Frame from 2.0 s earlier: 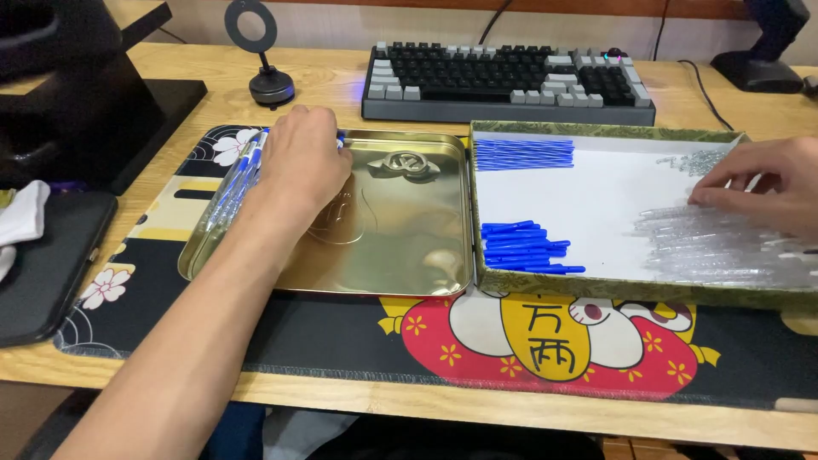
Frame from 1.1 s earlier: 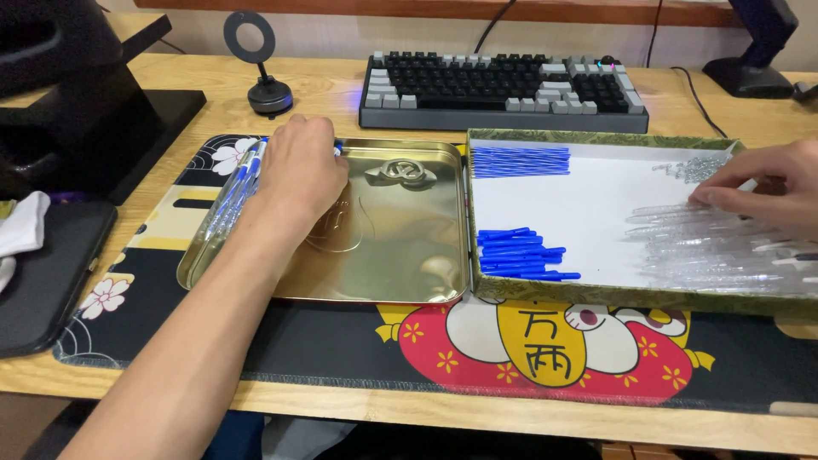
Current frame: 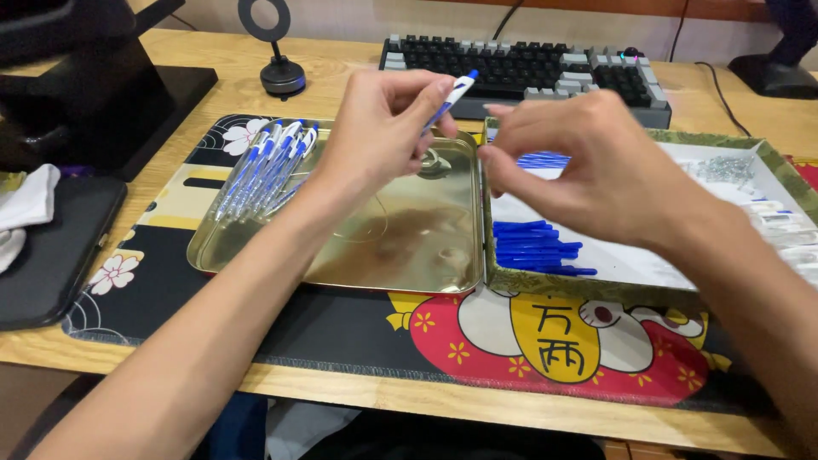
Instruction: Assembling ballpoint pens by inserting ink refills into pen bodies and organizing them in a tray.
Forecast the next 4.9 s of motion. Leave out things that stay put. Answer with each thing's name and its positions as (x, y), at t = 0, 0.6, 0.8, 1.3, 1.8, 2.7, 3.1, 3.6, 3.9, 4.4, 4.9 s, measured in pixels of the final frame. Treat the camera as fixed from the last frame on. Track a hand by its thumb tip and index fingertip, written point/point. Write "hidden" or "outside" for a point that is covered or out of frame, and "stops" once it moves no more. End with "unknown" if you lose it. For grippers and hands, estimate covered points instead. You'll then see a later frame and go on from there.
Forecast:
clear pen body with white clip: (437, 115) (476, 118) (488, 115) (492, 110) (489, 121) (496, 153) (473, 127) (483, 136) (484, 134) (484, 134) (500, 137)
blue pen plunger: (473, 75) (519, 82) (532, 78) (535, 71) (526, 82) (574, 101) (593, 108) (525, 219) stops
left hand: (451, 82)/(468, 89) (483, 124)/(505, 90) (489, 127)/(521, 88) (500, 121)/(518, 79) (503, 132)/(519, 87) (496, 161)/(539, 159) (474, 130)/(507, 129) (485, 136)/(514, 131) (485, 136)/(514, 131) (482, 136)/(513, 135) (488, 147)/(525, 128)
right hand: (476, 157)/(498, 191) (476, 155)/(515, 193) (478, 157)/(512, 192) (499, 143)/(529, 189) (489, 159)/(520, 202) (565, 147)/(558, 149) (620, 122)/(626, 100) (541, 219)/(532, 219) (539, 231)/(528, 232) (537, 215)/(530, 219) (538, 173)/(521, 136)

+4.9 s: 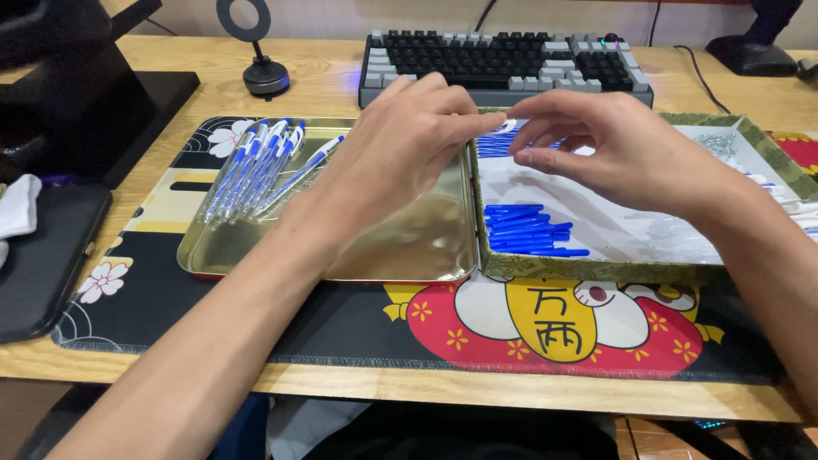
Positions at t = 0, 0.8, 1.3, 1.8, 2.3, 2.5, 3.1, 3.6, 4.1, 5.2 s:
clear pen body with white clip: (486, 128) (446, 114) (423, 107) (415, 101) (406, 101) (406, 102) (408, 108) (409, 107) (459, 124) (465, 120)
thin blue ink refill: hidden hidden (532, 106) (543, 94) (533, 102) (522, 114) (517, 119) (520, 125) hidden hidden
left hand: (474, 138)/(509, 117) (511, 168)/(511, 164) (435, 113)/(468, 91) (444, 101)/(460, 92) (439, 95)/(451, 94) (437, 96)/(450, 90) (438, 106)/(453, 100) (440, 103)/(452, 101) (455, 127)/(480, 116) (453, 131)/(476, 110)
right hand: (525, 162)/(507, 126) (507, 181)/(504, 189) (568, 118)/(569, 138) (585, 117)/(580, 129) (585, 109)/(574, 100) (568, 116)/(572, 105) (553, 120)/(557, 109) (565, 106)/(565, 100) (503, 138)/(495, 134) (701, 117)/(712, 110)

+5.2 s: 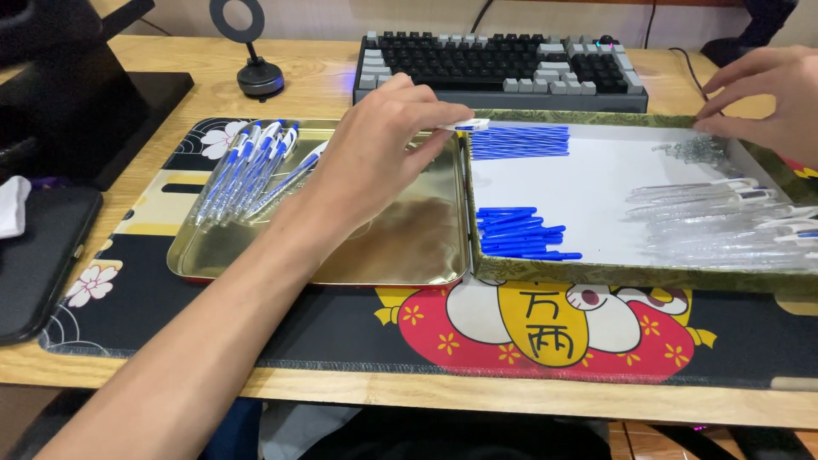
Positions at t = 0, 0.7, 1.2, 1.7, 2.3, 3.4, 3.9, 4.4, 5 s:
clear pen body with white clip: (452, 126) (583, 173) (758, 220) hidden hidden hidden hidden hidden hidden
clear pen body with white clip: (286, 181) (286, 181) (286, 181) (286, 181) hidden (475, 79) (457, 75) (459, 91) (470, 122)
blue pen plunger: hidden (329, 144) (329, 144) hidden hidden (554, 23) (517, 24) (517, 42) (529, 107)
left hand: (446, 135)/(468, 114) (521, 185)/(531, 62) (503, 166)/(516, 81) (428, 128)/(440, 68) (356, 146)/(339, 153) (449, 87)/(467, 127) (445, 79)/(465, 123) (456, 99)/(460, 145) (449, 114)/(455, 156)
right hand: (695, 121)/(707, 114) (642, 188)/(624, 158) unknown

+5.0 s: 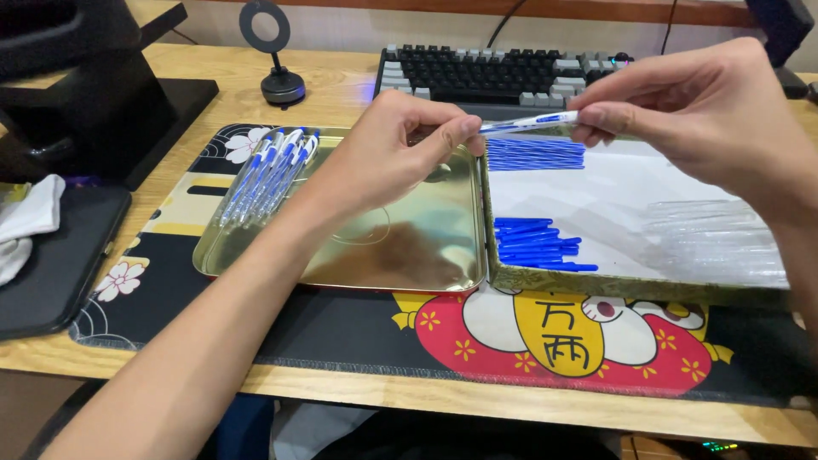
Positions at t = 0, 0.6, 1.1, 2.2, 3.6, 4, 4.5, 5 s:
clear pen body with white clip: (501, 128) (495, 107) (495, 111) (499, 109) (502, 116) stops
blue pen plunger: (556, 116) (560, 160) (522, 220) (526, 216) (526, 216) (526, 216) hidden hidden
blue pen plunger: hidden (572, 265) (572, 265) (572, 265) (605, 258) (586, 217) (513, 221) (522, 212)
left hand: (478, 121)/(481, 162) (468, 97)/(471, 153) (469, 103)/(474, 154) (473, 105)/(473, 158) (477, 109)/(477, 159) (478, 112)/(478, 160) stops
right hand: (587, 111)/(584, 101) (585, 154)/(575, 154) (537, 223)/(524, 223) (575, 218)/(590, 259) (584, 249)/(590, 251) (603, 231)/(591, 223) (526, 228)/(514, 230) (576, 237)/(574, 253)

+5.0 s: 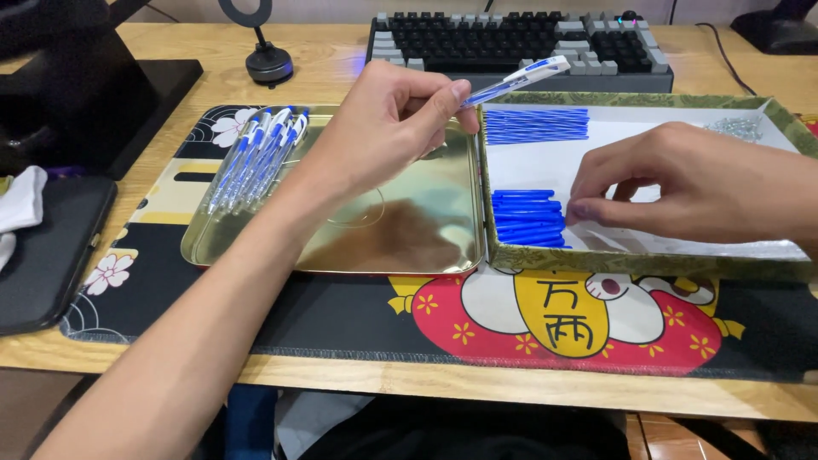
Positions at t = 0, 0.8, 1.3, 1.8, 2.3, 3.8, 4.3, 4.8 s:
clear pen body with white clip: (491, 91) (491, 94) (491, 91) (493, 132) (480, 103) (478, 82) (477, 78) (454, 61)
thin blue ink refill: hidden hidden hidden (542, 164) (569, 125) hidden (718, 63) (522, 102)
left hand: (471, 86)/(474, 140) (471, 87)/(474, 141) (470, 89)/(476, 137) (480, 135)/(498, 120) (472, 108)/(481, 97) (461, 85)/(466, 93) (463, 82)/(468, 93) (440, 65)/(447, 78)
right hand: (579, 214)/(576, 231) (572, 176)/(551, 181) (560, 163)/(539, 162) (562, 173)/(545, 156) (606, 147)/(592, 140) unknown

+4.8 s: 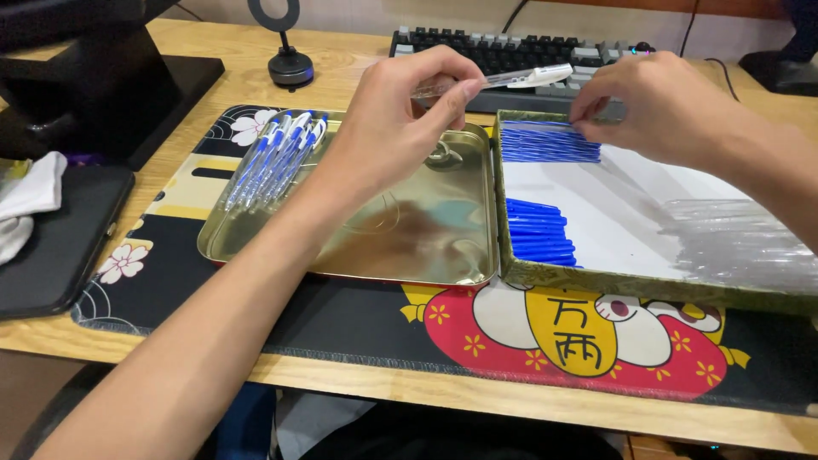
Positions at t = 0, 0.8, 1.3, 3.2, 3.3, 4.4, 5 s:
left hand: (479, 83)/(483, 95) (481, 85)/(484, 97) (482, 88)/(486, 100) (570, 263)/(582, 205) (564, 267)/(580, 222) (576, 221)/(531, 231) (573, 218)/(526, 226)
right hand: (583, 128)/(582, 123) (579, 129)/(575, 126) (542, 168)/(534, 160) unknown

